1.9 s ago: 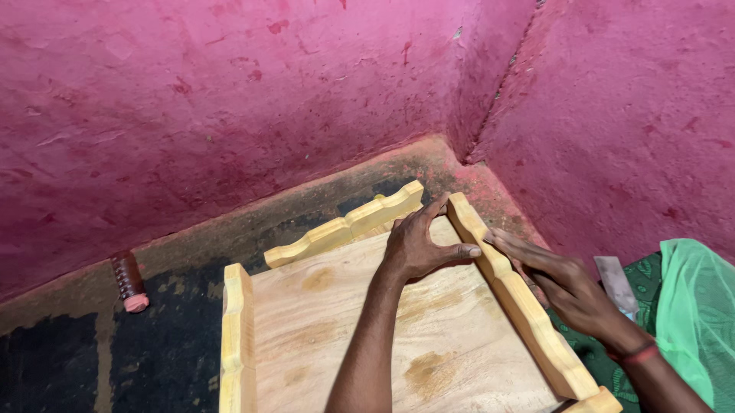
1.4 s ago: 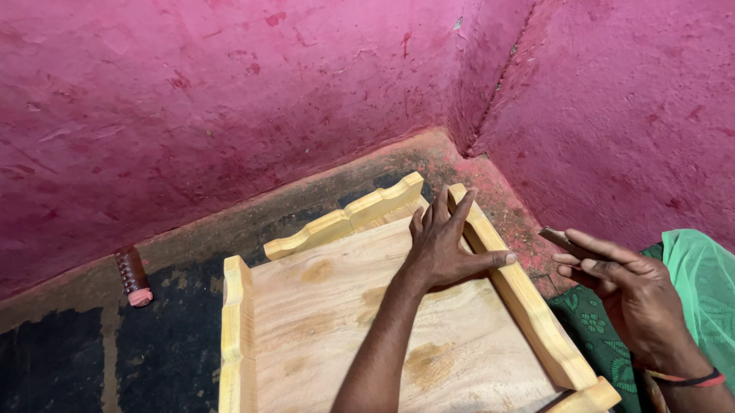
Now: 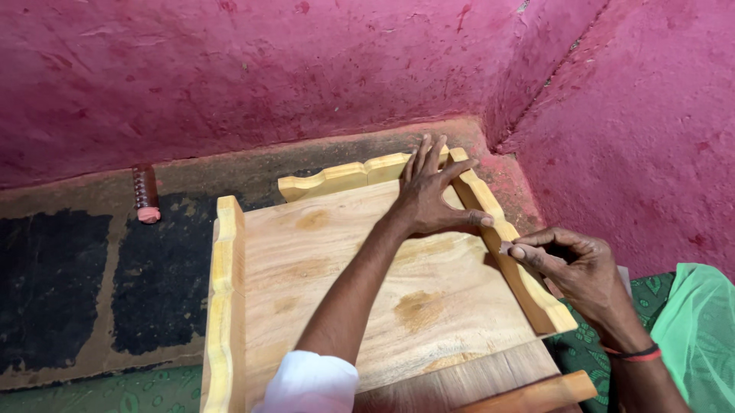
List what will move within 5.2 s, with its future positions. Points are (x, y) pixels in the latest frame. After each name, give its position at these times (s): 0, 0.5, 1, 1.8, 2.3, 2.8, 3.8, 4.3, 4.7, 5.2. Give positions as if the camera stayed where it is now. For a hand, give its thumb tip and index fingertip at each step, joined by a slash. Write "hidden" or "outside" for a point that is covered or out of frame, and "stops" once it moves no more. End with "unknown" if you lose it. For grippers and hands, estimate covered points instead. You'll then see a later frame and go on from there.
small folded piece of sandpaper: (509, 249) (505, 242) (512, 251) (493, 247) (503, 257) (520, 235) (548, 276) (526, 292) (526, 289) (499, 267)
left hand: (484, 231)/(472, 161) (478, 228)/(472, 162) (483, 253)/(445, 156) (485, 261)/(474, 165) (483, 256)/(476, 169) (482, 247)/(473, 169) (443, 195)/(401, 149) (460, 209)/(418, 146) (483, 242)/(438, 145) (481, 247)/(469, 162)
right hand: (521, 251)/(513, 246) (518, 250)/(514, 242) (532, 251)/(524, 244) (511, 254)/(507, 248) (515, 251)/(512, 252) (534, 243)/(538, 234) (570, 277)/(561, 271) (530, 291)/(525, 288) (526, 287)/(527, 286) (513, 270)/(518, 267)

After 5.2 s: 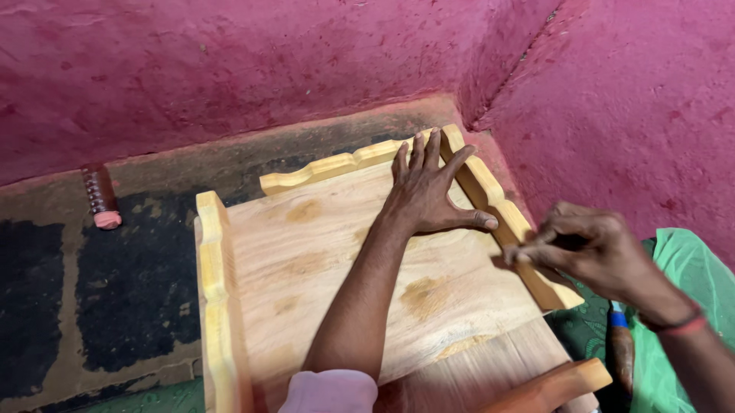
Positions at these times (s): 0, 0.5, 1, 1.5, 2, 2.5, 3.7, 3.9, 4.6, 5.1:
small folded piece of sandpaper: (512, 255) (512, 249) (537, 281) (532, 269) (551, 238) (570, 209) (575, 223) (579, 222) (584, 281) (583, 281)
left hand: (490, 234)/(470, 147) (494, 234)/(472, 147) (489, 235)/(471, 149) (492, 237)/(472, 149) (494, 234)/(472, 148) (498, 209)/(486, 134) (551, 273)/(563, 258) (558, 282)/(570, 257) (555, 292)/(579, 276) (554, 302)/(577, 275)
right hand: (528, 257)/(532, 254) (539, 253)/(539, 253) (542, 281)/(538, 276) (544, 272)/(535, 262) (537, 272)/(526, 261) (593, 221)/(586, 201) (617, 233)/(570, 222) (623, 232)/(574, 220) (627, 243)/(575, 230) (637, 242)/(572, 224)

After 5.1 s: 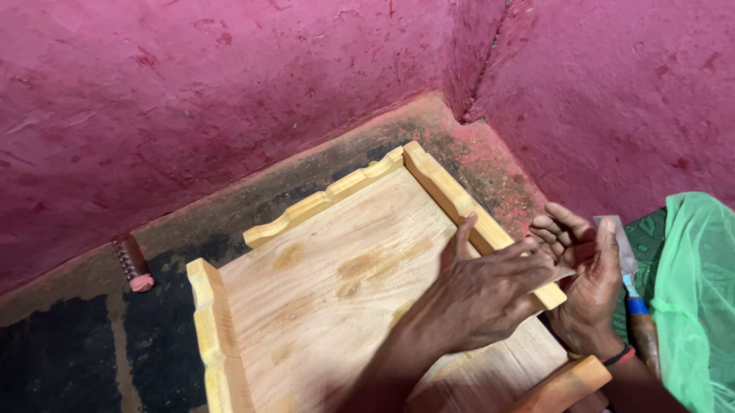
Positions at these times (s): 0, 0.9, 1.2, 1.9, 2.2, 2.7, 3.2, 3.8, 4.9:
small folded piece of sandpaper: (556, 274) (539, 282) (516, 228) (520, 216) (534, 184) (514, 168) (495, 171) (475, 169) (459, 164)
left hand: (529, 301)/(549, 268) (498, 314)/(534, 282) (502, 242)/(496, 223) (454, 169)/(437, 161) (445, 155)/(446, 163) (438, 161)/(452, 163) (445, 166)/(450, 165) (450, 177)/(434, 171) (442, 179)/(429, 170)
right hand: (615, 220)/(551, 209) (600, 213)/(540, 207) (515, 241)/(506, 202) (542, 221)/(531, 219) (559, 192)/(549, 183) (531, 181)/(529, 178) (514, 176)/(505, 161) (487, 177)/(481, 160) (464, 170)/(451, 156)

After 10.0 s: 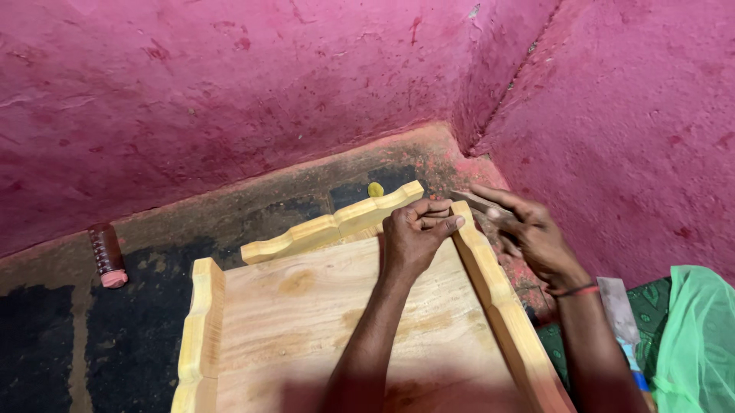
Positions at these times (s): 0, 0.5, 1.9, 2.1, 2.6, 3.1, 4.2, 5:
small folded piece of sandpaper: (477, 201) (471, 198) (486, 204) (472, 200) (491, 207) (471, 201) (470, 211) (471, 215)
right hand: (488, 213)/(476, 189) (485, 207)/(474, 184) (497, 213)/(484, 192) (487, 211)/(472, 190) (495, 215)/(483, 194) (489, 219)/(477, 195) (478, 228)/(466, 191) (481, 234)/(466, 191)

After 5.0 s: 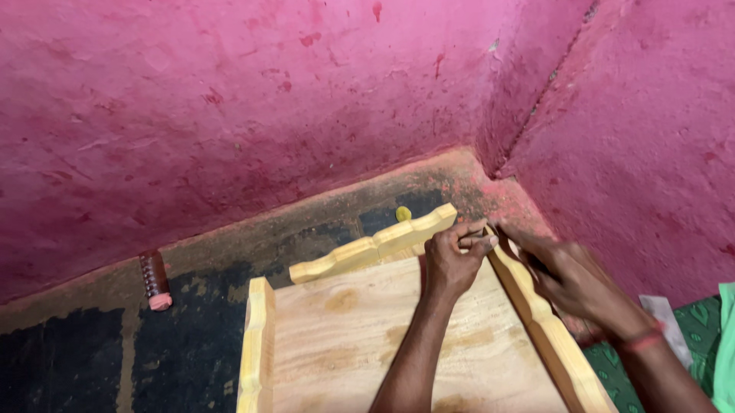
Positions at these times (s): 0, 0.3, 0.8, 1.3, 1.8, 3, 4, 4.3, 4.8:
right hand: (514, 253)/(496, 212) (514, 253)/(494, 211) (517, 255)/(503, 216) (530, 255)/(491, 211) (522, 258)/(494, 215) (531, 269)/(498, 223) (527, 255)/(498, 214) (522, 252)/(491, 214) (540, 266)/(484, 219)

